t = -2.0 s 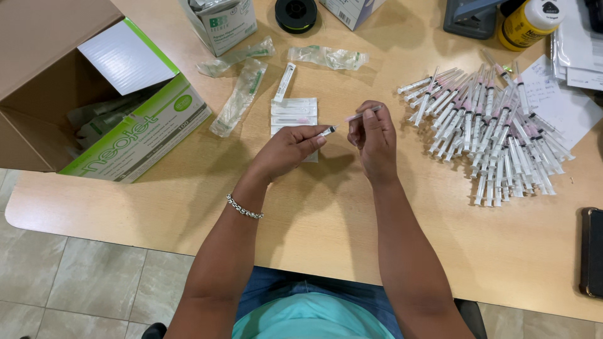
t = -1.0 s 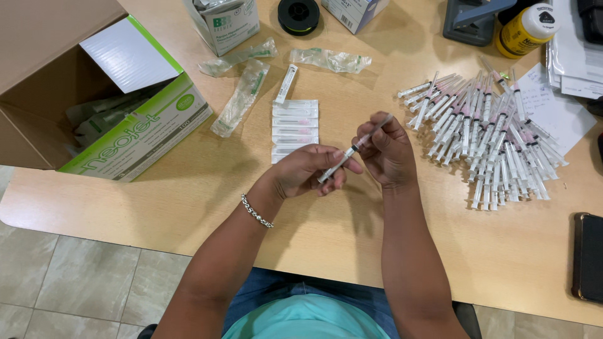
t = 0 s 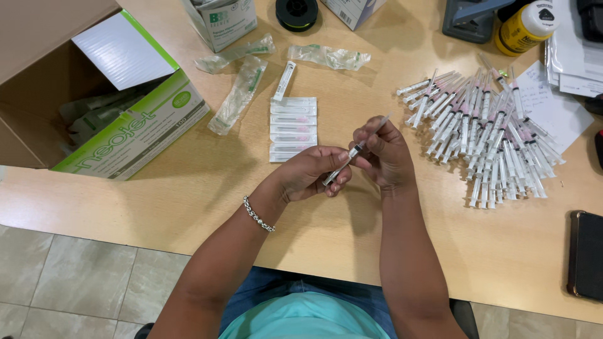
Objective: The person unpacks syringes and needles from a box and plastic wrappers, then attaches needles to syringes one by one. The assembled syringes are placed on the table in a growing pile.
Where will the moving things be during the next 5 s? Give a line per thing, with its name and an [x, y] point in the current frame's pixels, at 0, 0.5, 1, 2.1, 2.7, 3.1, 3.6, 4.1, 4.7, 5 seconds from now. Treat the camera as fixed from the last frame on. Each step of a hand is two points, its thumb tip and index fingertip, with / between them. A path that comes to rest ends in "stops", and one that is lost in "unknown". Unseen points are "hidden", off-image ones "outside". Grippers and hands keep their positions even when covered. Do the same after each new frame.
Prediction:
clear plastic syringe: [340, 167] [339, 142] [359, 141] [436, 130] [415, 126] stops
capped needle with pink hub: [376, 130] [362, 123] [384, 117] hidden hidden hidden hidden hidden hidden hidden
white strip of packaged needles: [293, 129] [293, 129] [293, 129] [300, 128] [318, 143] [320, 136] [323, 136] [320, 132] [326, 133] [329, 134]
left hand: [351, 152]/[356, 164] [339, 145]/[341, 154] [348, 158]/[358, 144] [301, 124]/[295, 112] [304, 139]/[287, 107] [324, 121]/[321, 123] [327, 129]/[323, 129] [322, 123]/[317, 129] [312, 115]/[319, 128] [312, 114]/[318, 128]
right hand: [366, 135]/[369, 128] [354, 124]/[358, 123] [385, 113]/[381, 112] [433, 115]/[463, 110] [328, 134]/[341, 129] [331, 129]/[336, 131] [331, 127]/[329, 150] [324, 128]/[342, 152] [338, 124]/[336, 124] [345, 123]/[344, 125]

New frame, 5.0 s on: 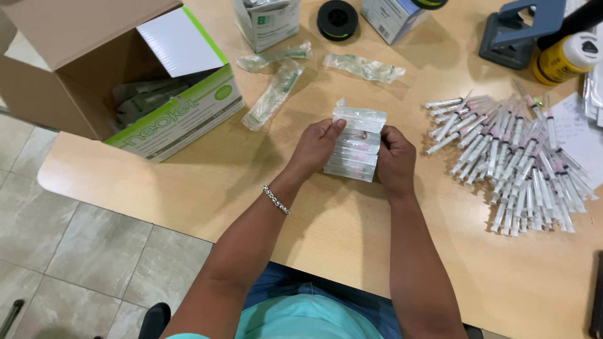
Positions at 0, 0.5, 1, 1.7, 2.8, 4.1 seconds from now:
white strip of packaged needles: [355, 141] [360, 128] [335, 100] stops
capped needle with pink hub: hidden hidden [363, 129] [361, 129] [363, 130] [406, 40]
clear plastic syringe: hidden hidden hidden hidden [88, 45] [343, 154]
clear syringe wrapper with green print: hidden hidden hidden hidden [97, 46] [343, 157]
left hand: [341, 121]/[344, 135] [336, 120]/[339, 131] [308, 106]/[297, 88] [146, 100]/[156, 108] [36, 72]/[45, 85] [334, 155]/[337, 153]
right hand: [373, 132]/[372, 134] [377, 128]/[373, 129] [365, 133]/[368, 129] [368, 139]/[364, 136] [367, 138]/[364, 135] [349, 150]/[356, 164]

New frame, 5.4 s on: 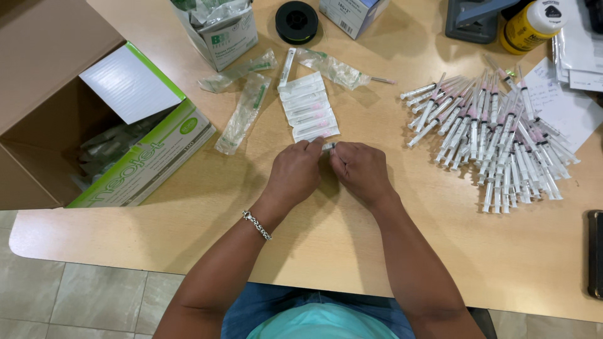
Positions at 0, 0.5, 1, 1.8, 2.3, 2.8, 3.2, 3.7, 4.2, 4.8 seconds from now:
clear plastic syringe: [328, 147] [331, 144] [339, 150] [338, 149] [328, 148] [329, 152] [342, 146] [358, 139] [375, 131] [397, 101]
clear syringe wrapper with green print: [327, 149] [334, 145] [344, 151] [350, 157] [338, 146] [336, 149] [335, 148] [343, 149] [329, 137] [266, 134]
left hand: [317, 157]/[320, 140] [322, 153]/[324, 144] [321, 160]/[326, 151] [327, 156]/[335, 141] [332, 147]/[326, 137] [336, 150]/[326, 142] [332, 146]/[321, 138] [333, 138]/[333, 144] [299, 124]/[301, 123] [245, 109]/[232, 85]
right hand: [328, 155]/[347, 166] [346, 145]/[340, 141] [342, 156]/[350, 158] [375, 129]/[351, 132] [353, 146]/[357, 141] [338, 148]/[346, 144] [328, 164]/[331, 153] [341, 154]/[345, 144] [381, 128]/[380, 126] [382, 97]/[384, 90]

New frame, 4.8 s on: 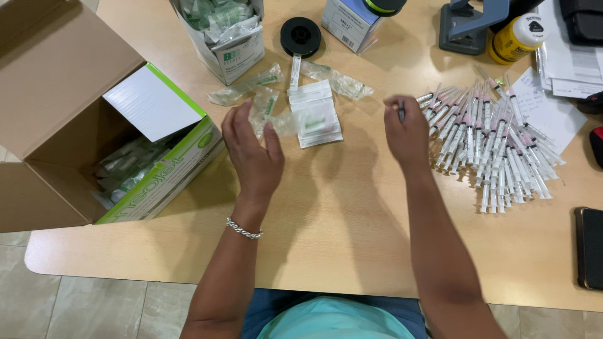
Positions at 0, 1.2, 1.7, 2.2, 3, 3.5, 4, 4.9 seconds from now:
capped needle with pink hub: hidden [341, 155] [312, 142] [318, 148] [313, 144] [311, 126] [372, 159] [364, 141]
clear plastic syringe: [401, 111] [356, 145] [347, 167] [346, 169] [341, 162] [328, 167] [336, 189] [342, 165]
left hand: [262, 123]/[250, 100] [344, 163]/[338, 156] [312, 138]/[314, 138] [319, 142]/[318, 142] [327, 145]/[322, 151] [328, 147]/[339, 156] [351, 173]/[352, 189] [344, 168]/[343, 167]
right hand: [387, 107]/[388, 101] [344, 151]/[341, 145] [336, 165]/[338, 160] [337, 161]/[338, 160] [345, 162]/[340, 160] [343, 159]/[341, 158] [362, 169]/[363, 159] [347, 155]/[350, 146]

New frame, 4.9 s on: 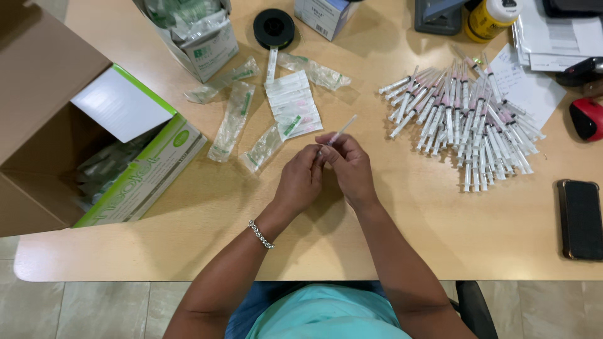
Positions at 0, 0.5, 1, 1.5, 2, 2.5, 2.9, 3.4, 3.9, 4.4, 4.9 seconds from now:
clear plastic syringe: hidden hidden hidden hidden [9, 106] [325, 163] [324, 164] [322, 171] [324, 162] [318, 159] [328, 163]
clear syringe wrapper with green print: hidden hidden hidden hidden [33, 94] [326, 165] [326, 166] [325, 172] [326, 166] [331, 171] [336, 158]
left hand: [325, 157]/[324, 156] [141, 147]/[132, 140] [111, 171]/[122, 180] [100, 158]/[103, 162] [1, 152]/outside [308, 167]/[312, 161] [309, 172]/[311, 166] [311, 177]/[310, 165] [318, 172]/[318, 158] [308, 173]/[317, 157] [321, 179]/[317, 156]
right hand: [326, 144]/[328, 135] [433, 83]/[449, 80] [377, 108]/[378, 105] [324, 142]/[326, 142] [322, 141]/[325, 140] [336, 169]/[332, 159] [334, 169]/[346, 174] [335, 178]/[345, 179] [330, 172]/[341, 181] [346, 156]/[341, 162] [343, 144]/[339, 144]

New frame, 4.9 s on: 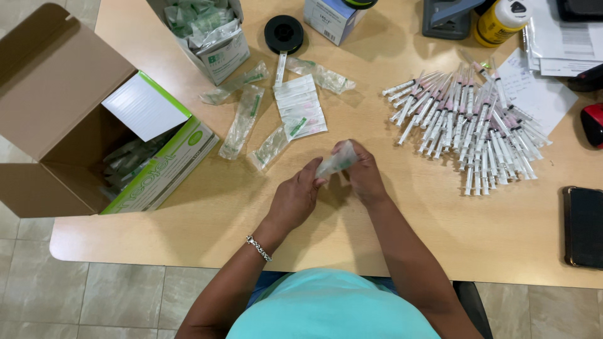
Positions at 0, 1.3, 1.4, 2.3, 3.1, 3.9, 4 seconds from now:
white strip of packaged needles: [300, 107] [310, 112] [297, 136] [305, 151] stops
clear syringe wrapper with green print: [278, 143] [252, 141] [247, 152] stops
clear plastic syringe: [330, 165] [349, 116] [354, 123] [356, 128] stops
clear syringe wrapper with green print: [336, 161] [222, 145] stops
left hand: [322, 180]/[319, 158] [314, 161]/[287, 130] [312, 160]/[286, 131] [314, 171]/[305, 152] [315, 170]/[297, 150] [299, 167]/[299, 174] [307, 175]/[305, 184]
right hand: [344, 147]/[341, 147] [326, 136]/[330, 138] [328, 139]/[332, 141] [320, 158]/[329, 148] [321, 169]/[329, 162] [311, 170]/[320, 186] [315, 170]/[321, 188]

